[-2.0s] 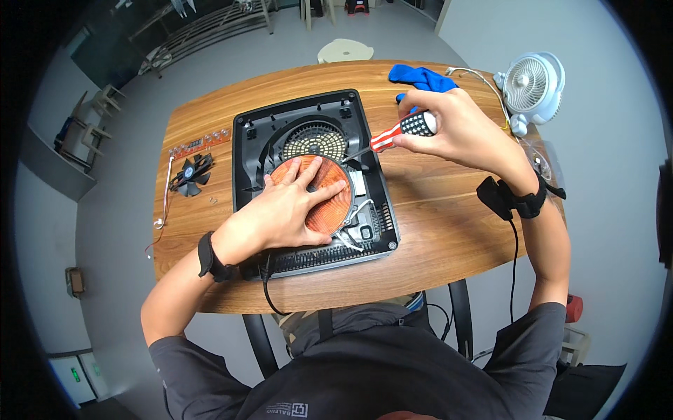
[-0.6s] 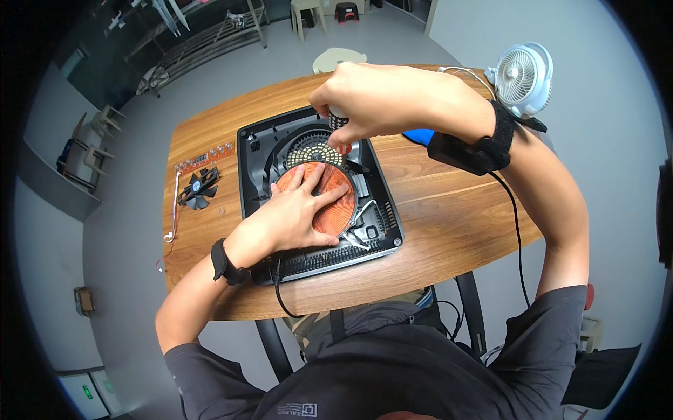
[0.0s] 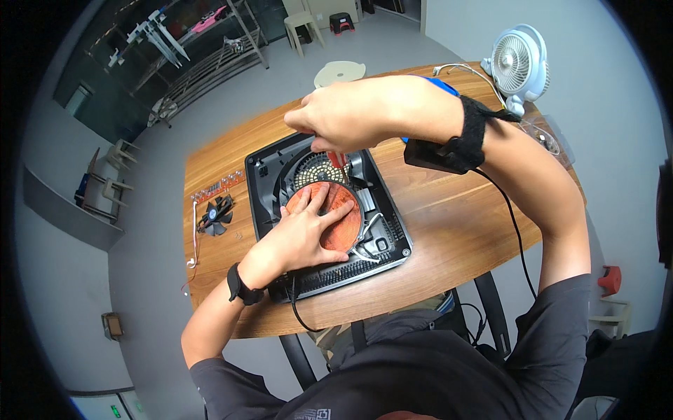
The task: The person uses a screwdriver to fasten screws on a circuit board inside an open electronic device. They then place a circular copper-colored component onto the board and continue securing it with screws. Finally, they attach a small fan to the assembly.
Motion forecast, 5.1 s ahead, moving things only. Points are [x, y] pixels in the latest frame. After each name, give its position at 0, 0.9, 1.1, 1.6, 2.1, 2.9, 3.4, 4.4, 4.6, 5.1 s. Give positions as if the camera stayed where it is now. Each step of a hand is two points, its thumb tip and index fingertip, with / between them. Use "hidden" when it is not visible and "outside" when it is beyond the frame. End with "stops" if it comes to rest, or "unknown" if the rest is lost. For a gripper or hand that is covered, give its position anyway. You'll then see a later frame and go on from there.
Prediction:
stars-and-stripes handled screwdriver: [336, 159] [346, 157] [343, 156] [346, 161] [342, 161] [346, 164] [347, 169] [342, 167] [340, 167] [346, 165]
right hand: [313, 150]/[314, 130] [329, 130]/[322, 109] [325, 129]/[314, 112] [338, 144]/[345, 141] [340, 153]/[334, 136] [334, 143]/[339, 120] [334, 150]/[325, 125] [324, 155]/[329, 130] [330, 158]/[317, 130] [341, 156]/[337, 133]

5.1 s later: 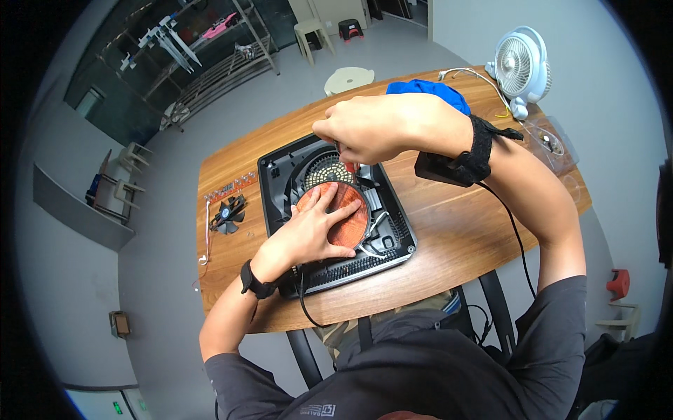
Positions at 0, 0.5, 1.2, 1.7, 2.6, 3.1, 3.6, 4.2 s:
stars-and-stripes handled screwdriver: [351, 166] [349, 167] [352, 164] [348, 145] [430, 133] [428, 146] [430, 167] [420, 168]
left hand: [353, 260]/[358, 206] [351, 261]/[355, 206] [351, 260]/[356, 206] [350, 260]/[356, 205] [245, 219]/[240, 213] [224, 243]/[221, 237] [219, 236]/[218, 230] [226, 219]/[224, 205]
right hand: [347, 157]/[343, 136] [347, 159]/[337, 134] [349, 150]/[351, 137] [350, 138]/[357, 116] [436, 133]/[444, 126] [434, 152]/[440, 143] [429, 183]/[438, 169] [416, 177]/[437, 169]

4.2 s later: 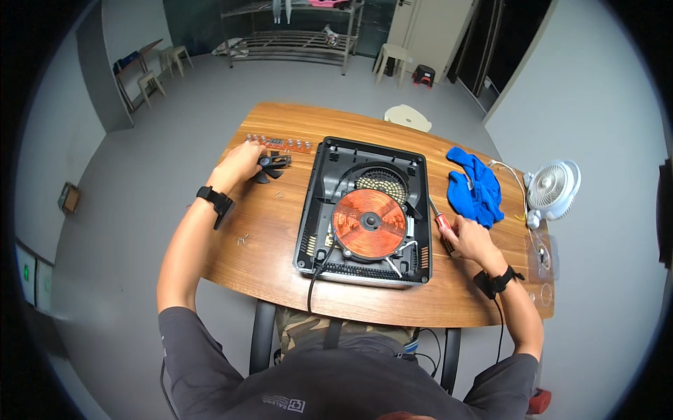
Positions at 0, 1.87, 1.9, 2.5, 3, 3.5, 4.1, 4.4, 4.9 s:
small black cooling fan: [267, 165] [373, 171] [376, 171] [437, 179] [428, 183] [435, 189] [431, 194] [428, 195] [428, 200]
blue cloth: [474, 189] [472, 190] [474, 189] [500, 215] [506, 225] [504, 227] stops
left hand: [257, 166]/[264, 154] [352, 180]/[357, 156] [356, 180]/[360, 156] [426, 186]/[424, 159] [418, 188]/[419, 158] [417, 192]/[429, 164] [411, 197]/[423, 168] [408, 198]/[421, 172] [408, 200]/[423, 174]
right hand: [442, 229]/[457, 231] [467, 161]/[471, 165] [472, 158]/[474, 162] [472, 158]/[458, 166] [451, 180]/[442, 181] [437, 192]/[432, 178] [442, 195]/[440, 183] [433, 197]/[433, 183] [431, 204]/[424, 190]

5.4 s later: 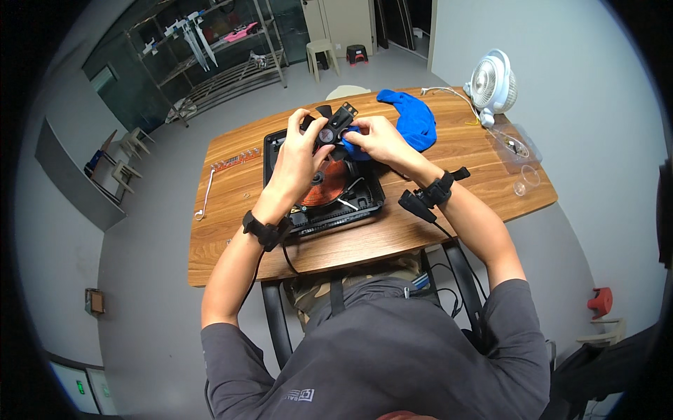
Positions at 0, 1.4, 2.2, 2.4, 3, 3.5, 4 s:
small black cooling fan: [328, 133] [331, 147] [338, 151] [335, 147] [338, 151] [344, 159] [330, 140]
left hand: [328, 150]/[324, 120] [321, 162]/[334, 133] [324, 163]/[342, 148] [316, 162]/[342, 140] [313, 165]/[347, 146] [329, 164]/[346, 152] [317, 163]/[341, 141]
right hand: [347, 136]/[346, 136] [350, 142]/[344, 135] [347, 141]/[336, 130] [346, 128]/[344, 120] [337, 128]/[329, 125] [337, 139]/[337, 137] [343, 99]/[335, 108]

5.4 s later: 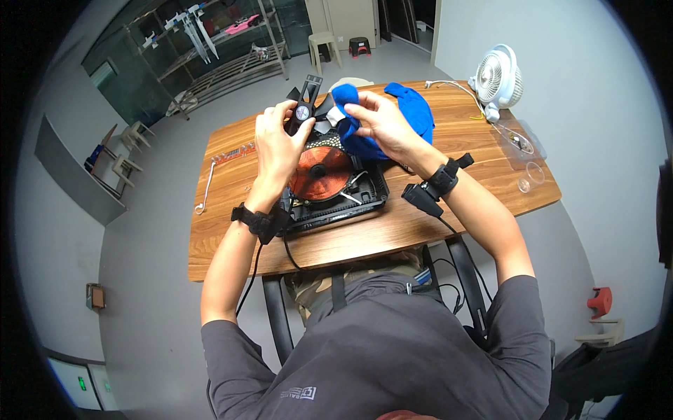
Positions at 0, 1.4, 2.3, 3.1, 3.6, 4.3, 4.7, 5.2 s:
small black cooling fan: [304, 111] [318, 114] [315, 120] [317, 112] [302, 117] [308, 133] [311, 133] [318, 122]
blue cloth: [399, 118] [402, 116] [403, 118] [393, 112] [438, 95] [427, 117] stops
left hand: [309, 121]/[294, 102] [325, 131]/[317, 113] [317, 125]/[310, 114] [310, 120]/[301, 111] [295, 124]/[285, 112] [299, 134]/[297, 119] [303, 130]/[304, 113] [301, 137]/[300, 107]
right hand: [346, 107]/[340, 101] [340, 98]/[343, 90] [331, 107]/[329, 93] [385, 65]/[383, 54] [448, 30]/[453, 24] [391, 115]/[387, 93] [337, 132]/[327, 117] [343, 125]/[340, 112]

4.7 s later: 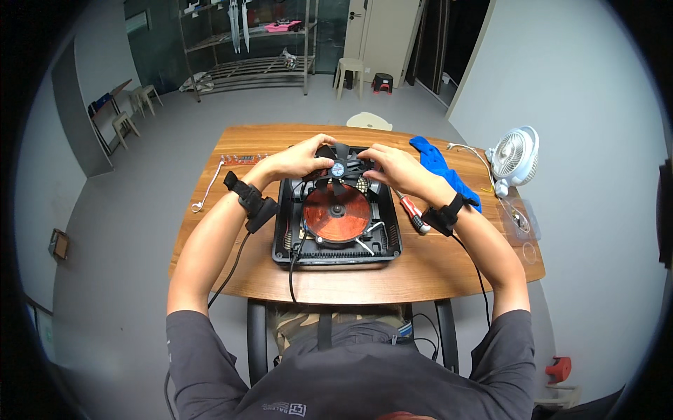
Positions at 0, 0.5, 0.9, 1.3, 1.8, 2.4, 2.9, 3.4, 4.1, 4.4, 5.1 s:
small black cooling fan: [339, 168] [344, 157] [343, 165] [343, 173] [344, 179] stops
left hand: [333, 163]/[336, 144] [323, 166]/[331, 135] [318, 171]/[317, 158] [318, 180]/[317, 168] [319, 186]/[319, 175] [313, 186]/[314, 176] [311, 190]/[312, 177] [311, 188]/[312, 176] [310, 186]/[312, 172] [291, 186]/[295, 180] [284, 198]/[280, 196]
right hand: [366, 176]/[360, 157] [369, 168]/[369, 153] [367, 173]/[367, 160] [367, 181]/[368, 170] [367, 184]/[366, 173] stops

